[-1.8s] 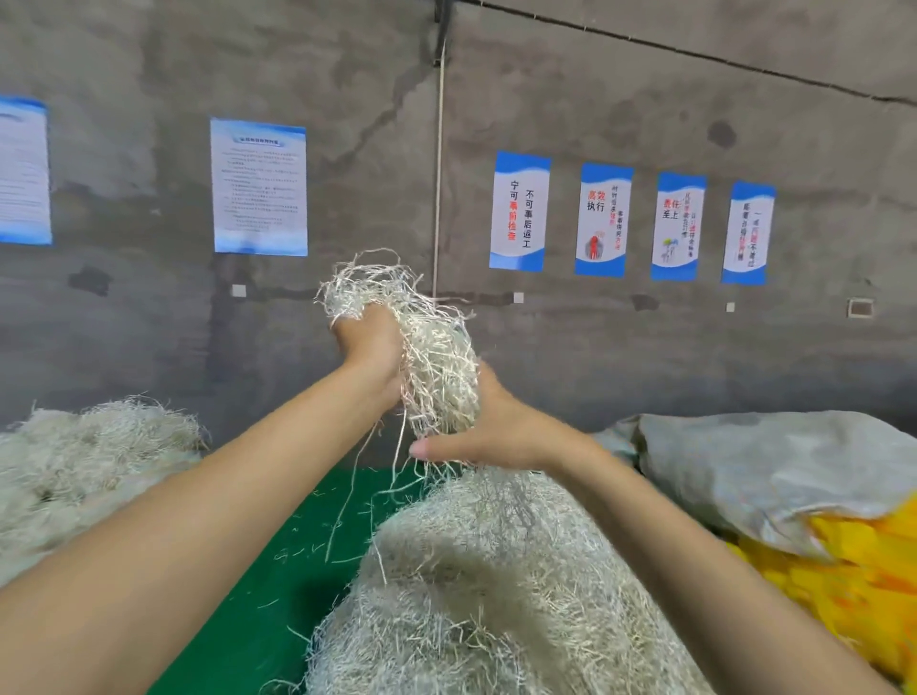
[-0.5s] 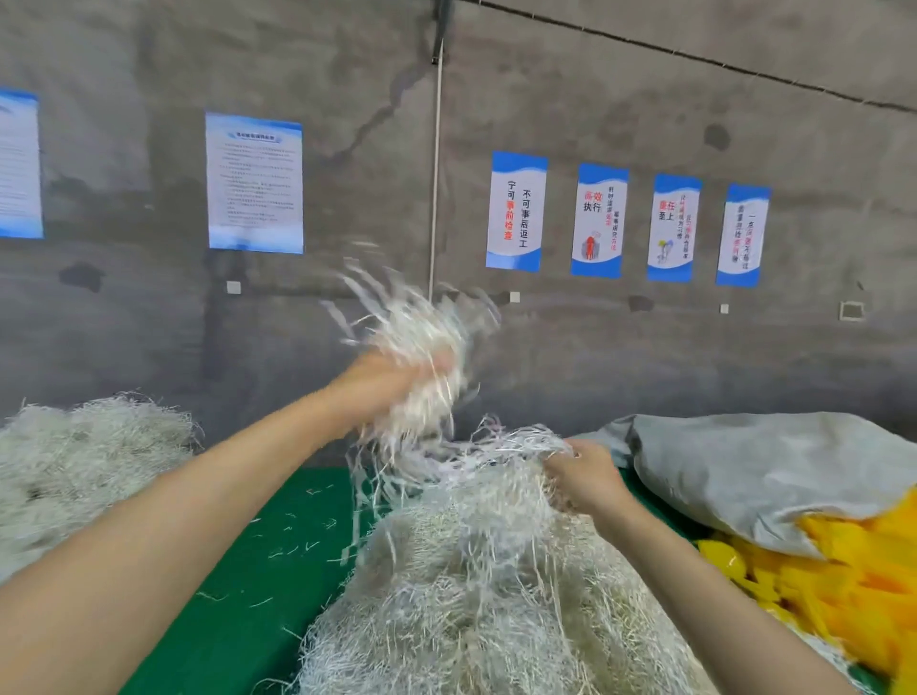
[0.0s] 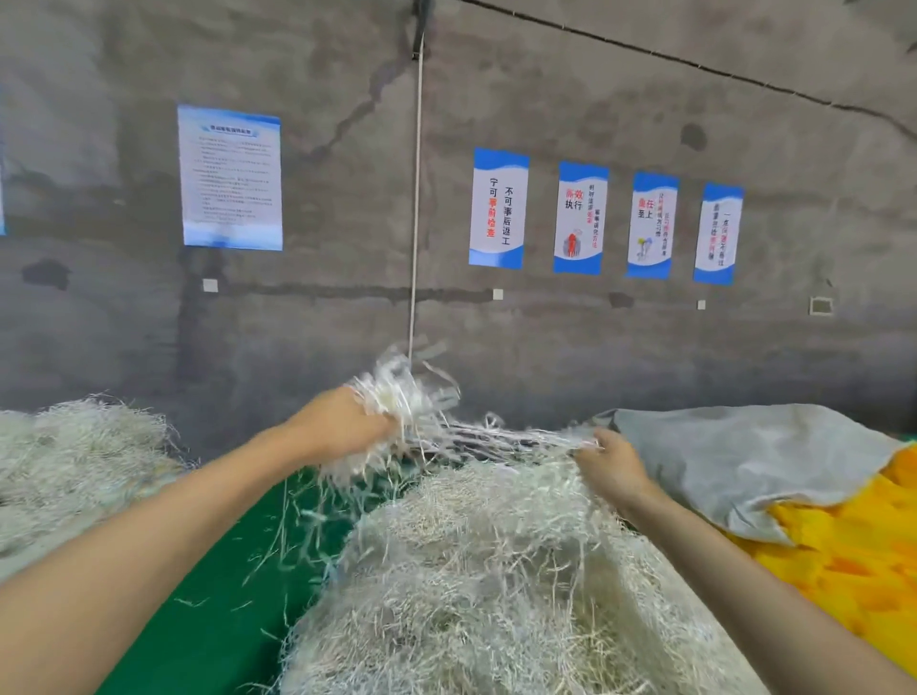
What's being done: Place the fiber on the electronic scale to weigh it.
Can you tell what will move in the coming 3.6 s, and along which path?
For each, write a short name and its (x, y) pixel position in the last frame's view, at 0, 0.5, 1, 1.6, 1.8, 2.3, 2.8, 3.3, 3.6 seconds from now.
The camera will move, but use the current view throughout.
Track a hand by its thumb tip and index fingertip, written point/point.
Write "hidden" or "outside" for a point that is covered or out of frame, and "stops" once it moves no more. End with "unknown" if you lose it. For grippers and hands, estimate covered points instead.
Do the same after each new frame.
ball of pale shredded fiber: (394, 416) (270, 388) (327, 328) (365, 422) (332, 378) (372, 382) outside outside outside
left hand: (393, 420)/(358, 443) (246, 351)/(249, 343) (324, 286)/(342, 293) (385, 445)/(370, 455) (342, 378)/(340, 374) (372, 442)/(389, 468) outside outside outside
right hand: (578, 451)/(572, 448) (613, 519)/(622, 500) (393, 498)/(444, 394) (403, 400)/(376, 371) (422, 417)/(409, 390) (322, 434)/(334, 430) outside outside outside

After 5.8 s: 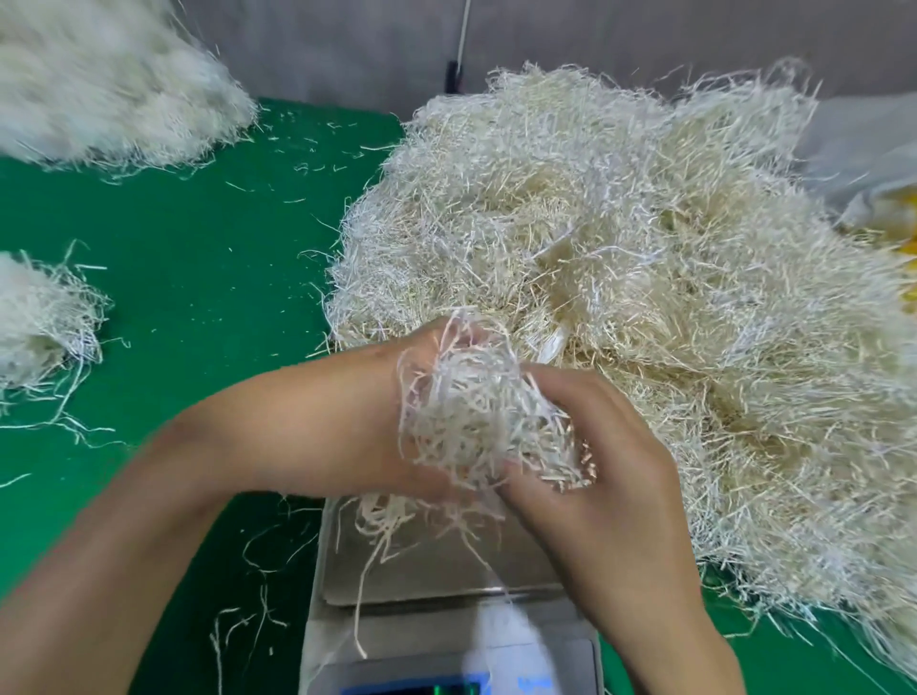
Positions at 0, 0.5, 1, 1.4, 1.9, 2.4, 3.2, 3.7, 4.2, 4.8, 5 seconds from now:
ball of pale shredded fiber: (480, 416) (401, 295) (468, 405) (452, 433) (452, 433) (452, 433) (452, 433) (452, 433) hidden hidden hidden
loose tuft of pale shredded fiber: hidden hidden hidden hidden hidden hidden hidden (602, 227) outside outside (622, 7)
right hand: (478, 463)/(496, 369) (431, 291)/(443, 241) (465, 413)/(490, 368) (560, 464)/(567, 358) (612, 401)/(594, 367) (595, 405)/(576, 376) (534, 391)/(568, 318) (607, 251)/(612, 247) (621, 74)/(664, 24) (702, 160)/(711, 128) (732, 72)/outside

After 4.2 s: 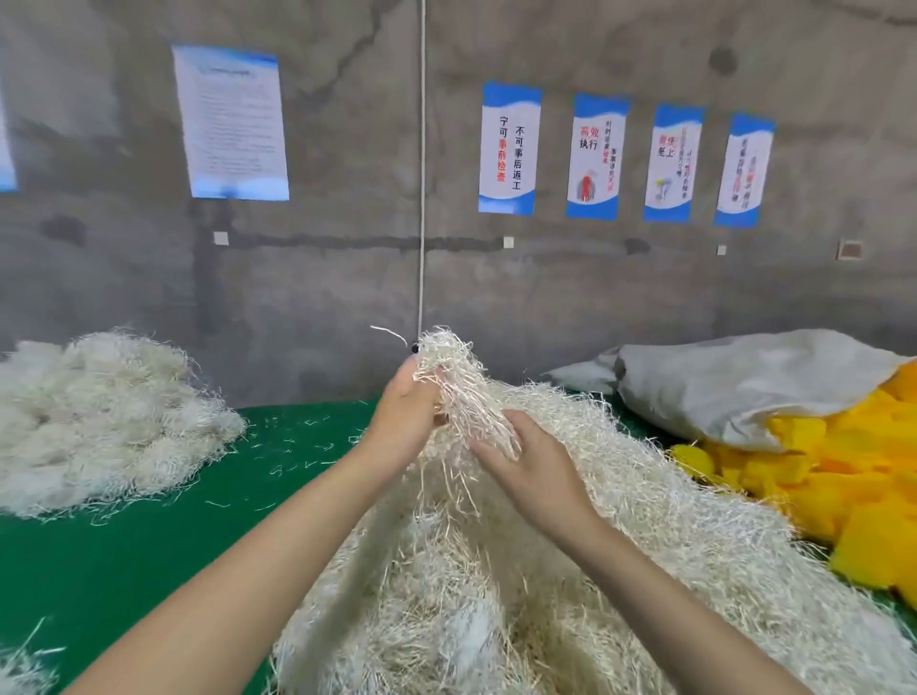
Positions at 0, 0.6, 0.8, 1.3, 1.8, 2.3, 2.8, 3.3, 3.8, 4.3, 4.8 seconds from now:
loose tuft of pale shredded fiber: (456, 390) (441, 392) (462, 404) (483, 382) (500, 397) (513, 381) (486, 402) (495, 416) (534, 400) (509, 397) (500, 412)
left hand: (435, 383)/(460, 359) (398, 346)/(409, 341) (466, 379)/(445, 345) (476, 369)/(454, 372) (501, 409)/(447, 407) (529, 390)/(464, 380) (420, 394)/(420, 412) (421, 404)/(434, 395) (544, 444)/(508, 421) (501, 402)/(483, 398) (414, 405)/(403, 403)
right hand: (468, 444)/(494, 401) (555, 468)/(556, 443) (514, 462)/(518, 370) (520, 380)/(528, 398) (543, 380)/(557, 403) (543, 407)/(527, 406) (521, 407)/(527, 427) (560, 414)/(563, 385) (534, 376)/(524, 385) (508, 425)/(509, 419) (575, 429)/(578, 430)

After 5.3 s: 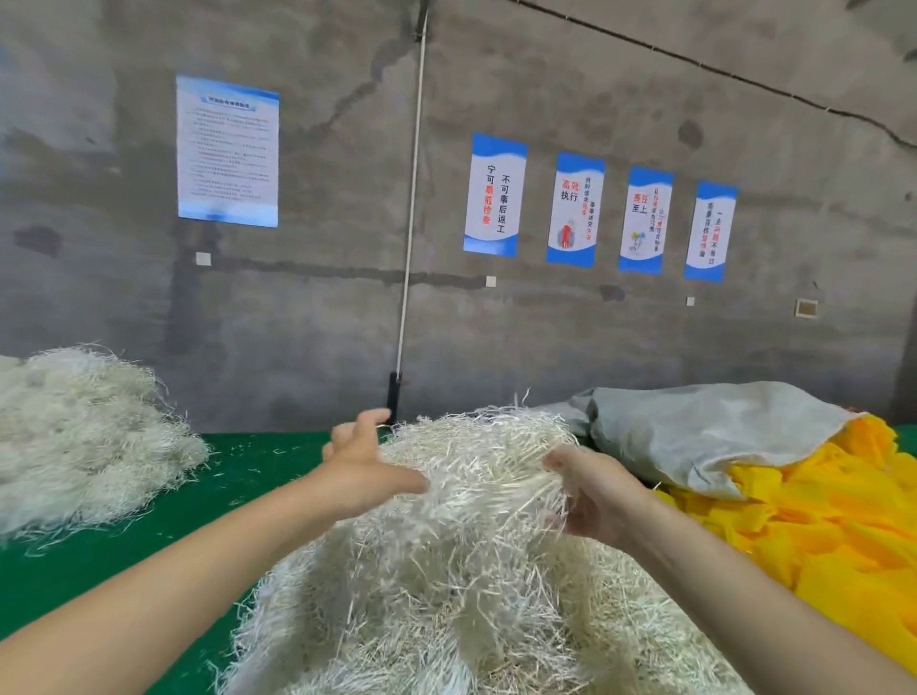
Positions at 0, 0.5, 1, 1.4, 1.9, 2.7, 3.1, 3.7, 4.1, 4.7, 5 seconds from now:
loose tuft of pale shredded fiber: (480, 466) (464, 424) (442, 429) (465, 423) (456, 408) (453, 443) (494, 449) (468, 454) (468, 445) (473, 459) (447, 468)
left hand: (425, 472)/(393, 412) (489, 466)/(465, 433) (390, 437)/(427, 438) (452, 484)/(405, 407) (407, 392)/(428, 383) (373, 428)/(376, 397) (454, 491)/(443, 459) (383, 425)/(365, 450) (344, 421)/(359, 432) (335, 432)/(343, 429) (352, 440)/(355, 447)
right hand: (543, 470)/(541, 472) (523, 405)/(513, 384) (470, 447)/(471, 354) (491, 391)/(490, 403) (470, 434)/(476, 439) (537, 452)/(544, 460) (509, 414)/(513, 433) (563, 483)/(574, 459) (566, 475)/(576, 446) (583, 476)/(590, 469) (558, 465)/(553, 447)

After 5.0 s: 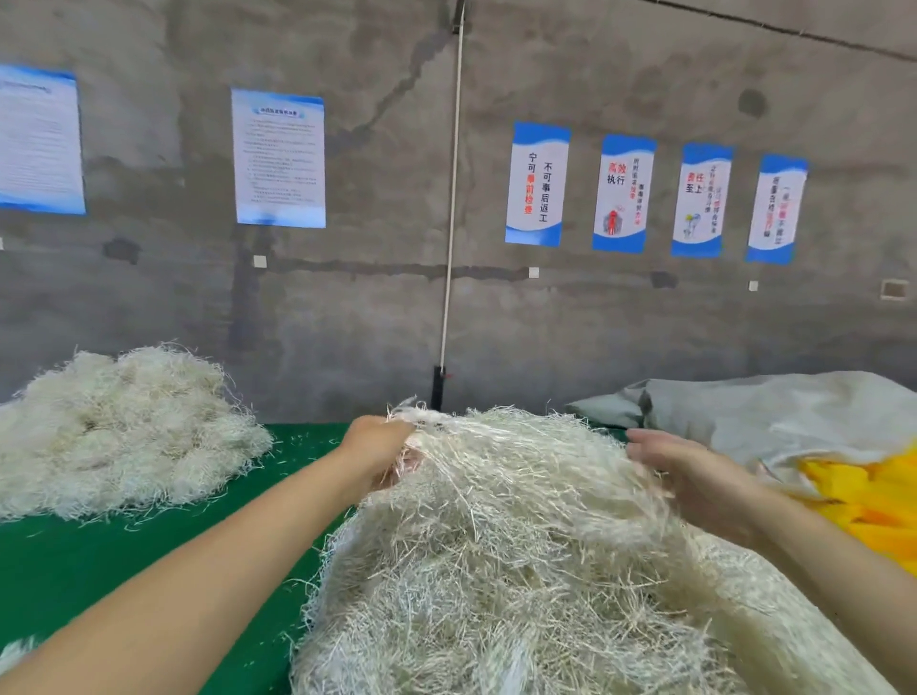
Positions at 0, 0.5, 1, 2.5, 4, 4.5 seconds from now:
loose tuft of pale shredded fiber: (502, 459) (531, 458) (534, 488) (400, 346) (438, 456) (413, 417)
left hand: (408, 430)/(411, 437) (497, 493)/(499, 406) (464, 490)/(466, 451) (369, 335)/(361, 337) (421, 454)/(404, 477) (404, 450)/(402, 413)
right hand: (617, 458)/(610, 440) (559, 468)/(559, 474) (643, 524)/(684, 478) (439, 531)/(443, 544) (601, 507)/(606, 498) (572, 446)/(574, 432)

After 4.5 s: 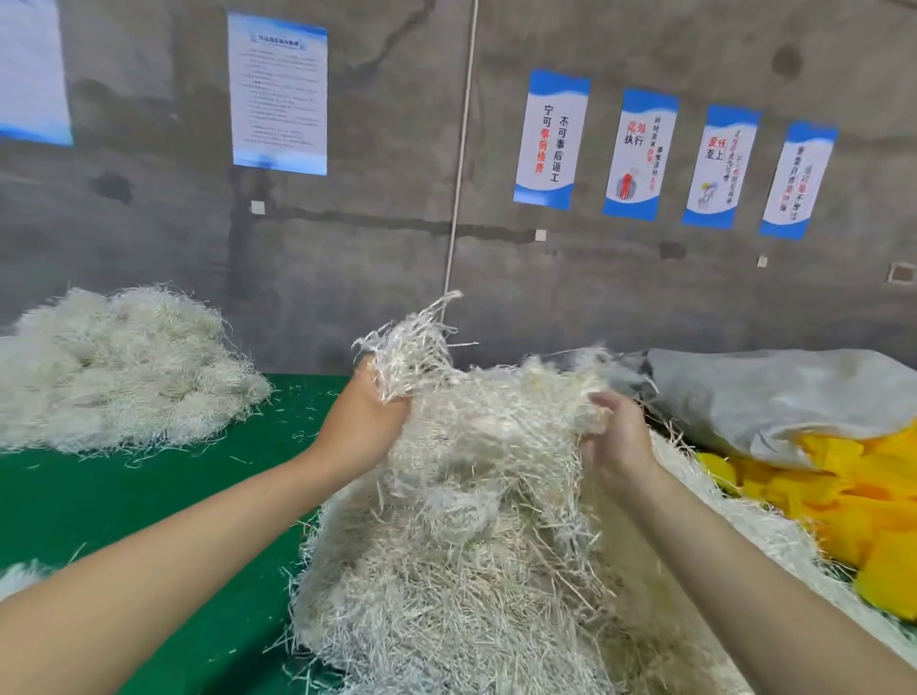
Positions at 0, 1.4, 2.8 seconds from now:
loose tuft of pale shredded fiber: (418, 365) (386, 685) outside
left hand: (409, 398)/(407, 361) (393, 671)/(395, 639) (341, 605)/(382, 602)
right hand: (578, 404)/(580, 391) outside (520, 637)/(489, 624)

